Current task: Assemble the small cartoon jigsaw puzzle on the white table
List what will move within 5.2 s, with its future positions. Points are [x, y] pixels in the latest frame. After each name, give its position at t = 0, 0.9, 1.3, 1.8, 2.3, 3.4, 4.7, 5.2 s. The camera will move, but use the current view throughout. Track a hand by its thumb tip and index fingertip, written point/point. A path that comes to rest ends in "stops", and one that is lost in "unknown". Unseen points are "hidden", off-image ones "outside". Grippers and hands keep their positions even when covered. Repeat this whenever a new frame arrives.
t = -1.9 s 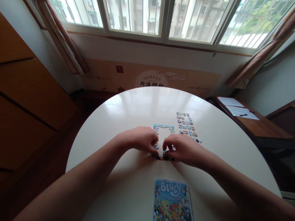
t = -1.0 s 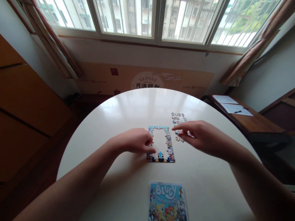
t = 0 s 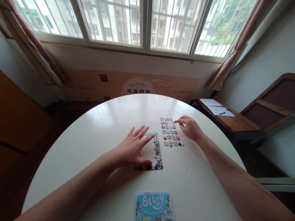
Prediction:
dark blue jigsaw piece: [182, 145] [182, 145] [182, 145] [182, 145] [182, 145] [185, 149] [144, 161] [145, 161]
left hand: [152, 165]/[155, 135] [151, 161]/[155, 136] [143, 133]/[143, 125] [130, 122]/[129, 137] [129, 126]/[128, 138] unknown
right hand: [180, 123]/[174, 123] [180, 124]/[173, 124] [178, 122]/[176, 123] [182, 117]/[183, 130] [182, 122]/[187, 133] [192, 152]/[191, 150] [147, 162]/[144, 163] [153, 155]/[146, 156]

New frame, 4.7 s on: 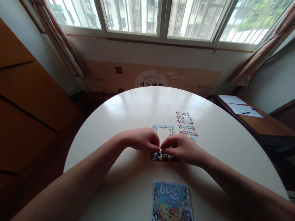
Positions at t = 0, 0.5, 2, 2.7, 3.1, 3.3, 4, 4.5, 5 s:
dark blue jigsaw piece: [161, 150] [161, 151] [171, 140] [170, 138] [170, 138] [174, 153] [170, 155] stops
left hand: [157, 151]/[158, 154] [156, 150]/[158, 154] [167, 142]/[166, 144] [170, 138]/[167, 141] [170, 136]/[165, 140] [165, 144]/[154, 143] [163, 154]/[155, 149] [163, 154]/[155, 149] [151, 148]/[142, 140]
right hand: [163, 152]/[160, 152] [169, 146]/[163, 146] [170, 135]/[168, 133] [171, 141]/[172, 140] [175, 142]/[171, 144] [177, 154]/[177, 159] [175, 156]/[174, 161] [180, 157]/[176, 164] [185, 156]/[178, 163]

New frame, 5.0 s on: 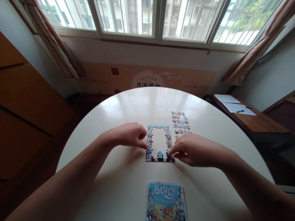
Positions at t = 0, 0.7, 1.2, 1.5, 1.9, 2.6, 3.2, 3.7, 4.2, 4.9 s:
blue and white jigsaw piece: [177, 132] [177, 132] [176, 131] [176, 130] [176, 130] [163, 139] [160, 136] [156, 142] [154, 155] [153, 155]
left hand: [146, 149]/[137, 142] [148, 138]/[136, 137] [148, 136]/[136, 136] [148, 137]/[137, 137] [148, 136]/[137, 137] [156, 145]/[150, 145] [159, 140]/[157, 144] [157, 145]/[152, 149] [148, 150]/[140, 146] [149, 151]/[142, 148]
right hand: [180, 156]/[172, 163] [189, 121]/[182, 121] [177, 130]/[176, 133] [176, 131]/[177, 132] [176, 132]/[177, 131] [163, 141]/[167, 140] [162, 136]/[163, 138] [160, 147]/[157, 148] [160, 156]/[157, 162] [159, 156]/[156, 161]

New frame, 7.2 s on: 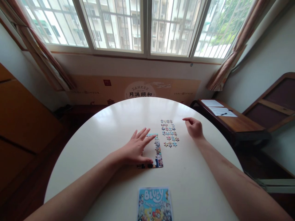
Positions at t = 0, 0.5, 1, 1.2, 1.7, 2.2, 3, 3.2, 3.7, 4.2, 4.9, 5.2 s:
blue patterned jigsaw piece: [164, 134] [164, 134] [164, 134] [164, 134] [164, 134] [164, 134] [164, 134] [164, 134] [164, 134] [164, 134] [150, 155] [149, 158]
right hand: [187, 121]/[183, 120] [180, 124]/[176, 124] [178, 126]/[173, 124] [179, 125]/[175, 122] [182, 123]/[177, 120] [182, 124]/[177, 120] [177, 126]/[171, 126] [172, 129]/[168, 128] [165, 133]/[164, 132] [164, 134]/[165, 132] [153, 154]/[147, 158] [151, 156]/[146, 160]

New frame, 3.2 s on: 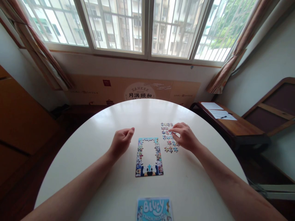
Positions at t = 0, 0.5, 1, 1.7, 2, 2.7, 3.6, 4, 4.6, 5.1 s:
blue patterned jigsaw piece: [165, 138] [165, 138] [164, 138] [150, 162] [148, 164] [149, 166] hidden hidden [150, 164] [150, 164]
left hand: [134, 129]/[129, 142] [134, 129]/[129, 141] [135, 130]/[127, 140] [142, 160]/[132, 159] [142, 166]/[135, 162] [143, 168]/[137, 163] unknown
right hand: [173, 133]/[168, 132] [166, 137]/[164, 136] [165, 138]/[165, 137] [153, 161]/[147, 165] [152, 163]/[145, 167] [152, 164]/[149, 166] [179, 142]/[176, 144] [182, 147]/[177, 150] [180, 129]/[179, 132] [173, 137]/[173, 137]

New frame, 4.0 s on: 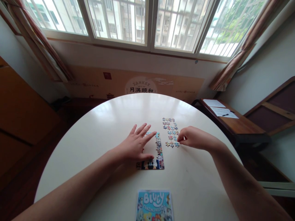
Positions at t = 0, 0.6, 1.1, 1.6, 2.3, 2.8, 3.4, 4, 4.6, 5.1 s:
light blue jigsaw piece: [176, 133] [176, 133] [175, 132] [174, 131] [174, 131] [175, 131] [167, 128] [153, 136] [151, 139] [151, 146]
left hand: [153, 159]/[156, 133] [136, 122]/[137, 114] [134, 120]/[136, 114] [134, 121]/[135, 114] [136, 122]/[138, 117] [136, 122]/[139, 119] [149, 133]/[150, 131] [151, 135]/[152, 136] [150, 138]/[152, 139] [153, 144]/[154, 145]
right hand: [183, 142]/[178, 145] [182, 124]/[181, 127] [174, 132]/[174, 132] [174, 133]/[174, 134] [175, 133]/[173, 132] [175, 134]/[174, 132] [167, 127]/[171, 129] [155, 138]/[157, 139] [158, 142]/[154, 143] [155, 149]/[152, 151]

